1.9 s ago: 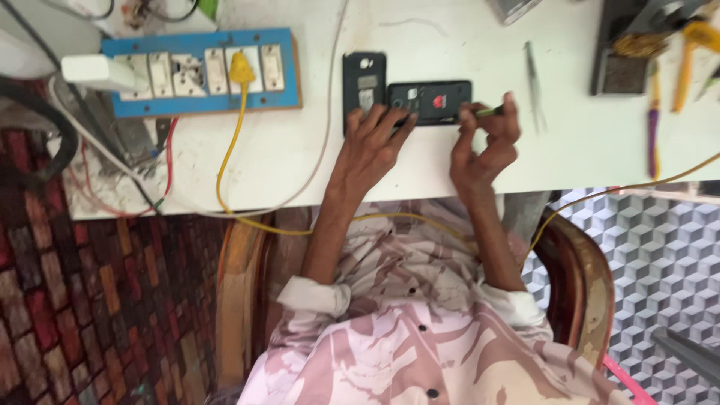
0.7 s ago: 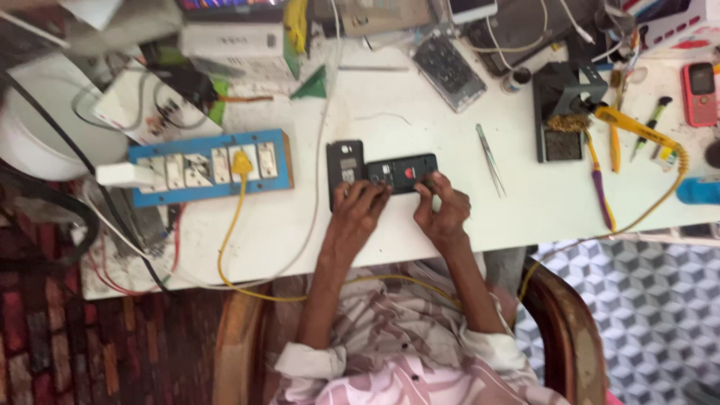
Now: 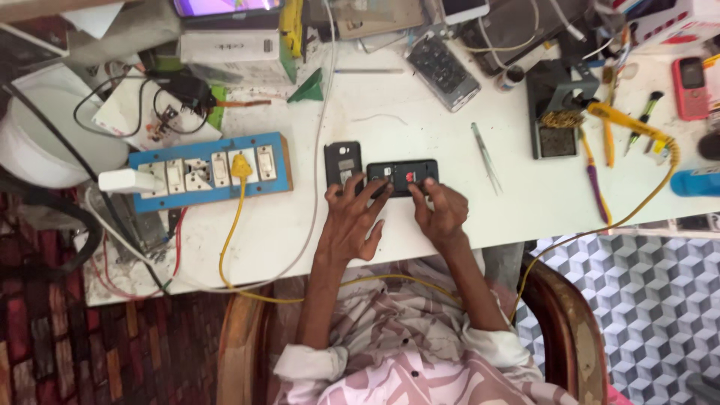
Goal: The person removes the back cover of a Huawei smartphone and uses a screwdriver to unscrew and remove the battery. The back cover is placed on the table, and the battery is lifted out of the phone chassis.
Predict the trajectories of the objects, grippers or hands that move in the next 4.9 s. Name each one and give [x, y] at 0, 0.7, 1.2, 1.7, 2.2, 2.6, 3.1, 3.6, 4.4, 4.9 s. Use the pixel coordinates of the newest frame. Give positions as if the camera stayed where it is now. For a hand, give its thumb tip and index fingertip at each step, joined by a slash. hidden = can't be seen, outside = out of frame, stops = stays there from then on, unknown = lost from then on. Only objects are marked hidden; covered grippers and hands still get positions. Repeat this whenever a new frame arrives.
small green and black screwdriver: [424, 187] [428, 181] [430, 180] [427, 179] [435, 179] [432, 181] [437, 174] [439, 175] [436, 176] [432, 176]
left hand: [381, 226]/[388, 186] [372, 224]/[388, 189] [373, 212]/[390, 189] [375, 207]/[389, 187] [376, 206]/[390, 187] stops
right hand: [414, 185]/[430, 178] [421, 183]/[438, 172] [426, 185]/[441, 168] [420, 179]/[440, 167] [435, 182]/[446, 169] [421, 181]/[442, 168] [427, 172]/[452, 156] [435, 177]/[456, 159] [429, 177]/[448, 161] [423, 177]/[444, 164]

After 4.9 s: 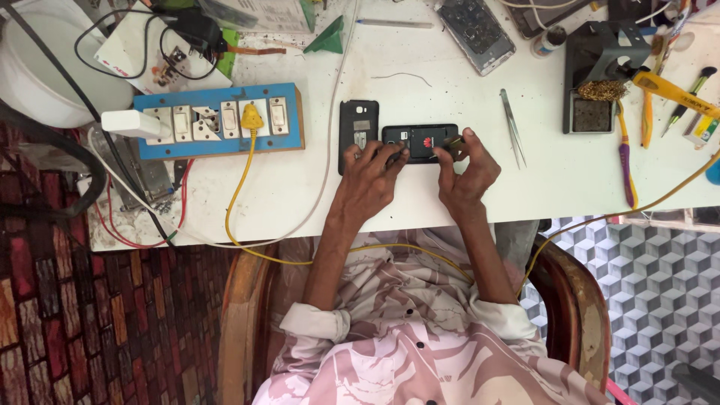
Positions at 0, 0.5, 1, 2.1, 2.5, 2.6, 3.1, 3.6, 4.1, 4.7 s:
left hand: [393, 170]/[405, 154] [390, 169]/[403, 154] [391, 170]/[404, 155] [392, 170]/[405, 155] [391, 171]/[405, 155] [392, 170]/[405, 155] [391, 171]/[405, 155] [389, 180]/[404, 155] [397, 200]/[403, 157] [399, 196]/[403, 157]

